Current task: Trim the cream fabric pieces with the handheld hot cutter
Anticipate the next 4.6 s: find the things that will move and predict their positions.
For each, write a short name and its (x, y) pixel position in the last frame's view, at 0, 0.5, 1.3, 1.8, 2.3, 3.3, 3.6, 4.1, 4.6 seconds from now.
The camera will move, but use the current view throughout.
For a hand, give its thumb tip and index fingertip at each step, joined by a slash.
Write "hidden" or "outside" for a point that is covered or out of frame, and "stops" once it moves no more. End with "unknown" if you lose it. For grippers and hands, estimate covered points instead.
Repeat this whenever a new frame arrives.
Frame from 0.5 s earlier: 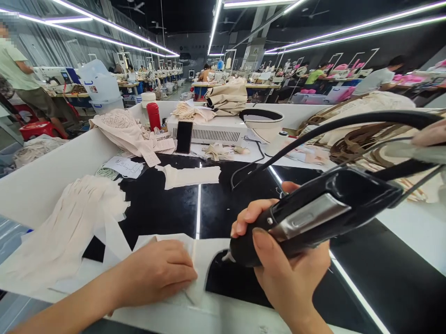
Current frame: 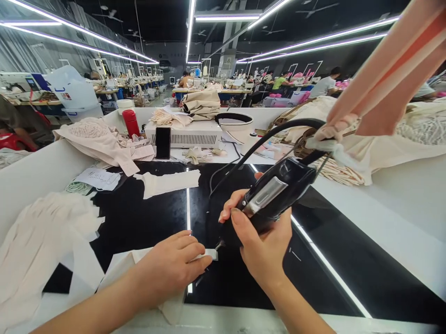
black handheld hot cutter: (268, 199) (271, 201) (270, 199) (273, 207) (278, 211) (268, 198) (265, 198) (262, 208) (271, 207)
left hand: (204, 263)/(210, 261) (206, 263)/(211, 255) (204, 262)/(208, 252) (204, 262)/(208, 252) (190, 261)/(196, 259) stops
right hand: (229, 204)/(252, 191) (226, 209)/(255, 194) (228, 205)/(252, 190) (230, 211)/(253, 200) (231, 215)/(258, 196) (225, 204)/(250, 178) (228, 204)/(253, 176) (222, 215)/(245, 187) (230, 213)/(253, 186)

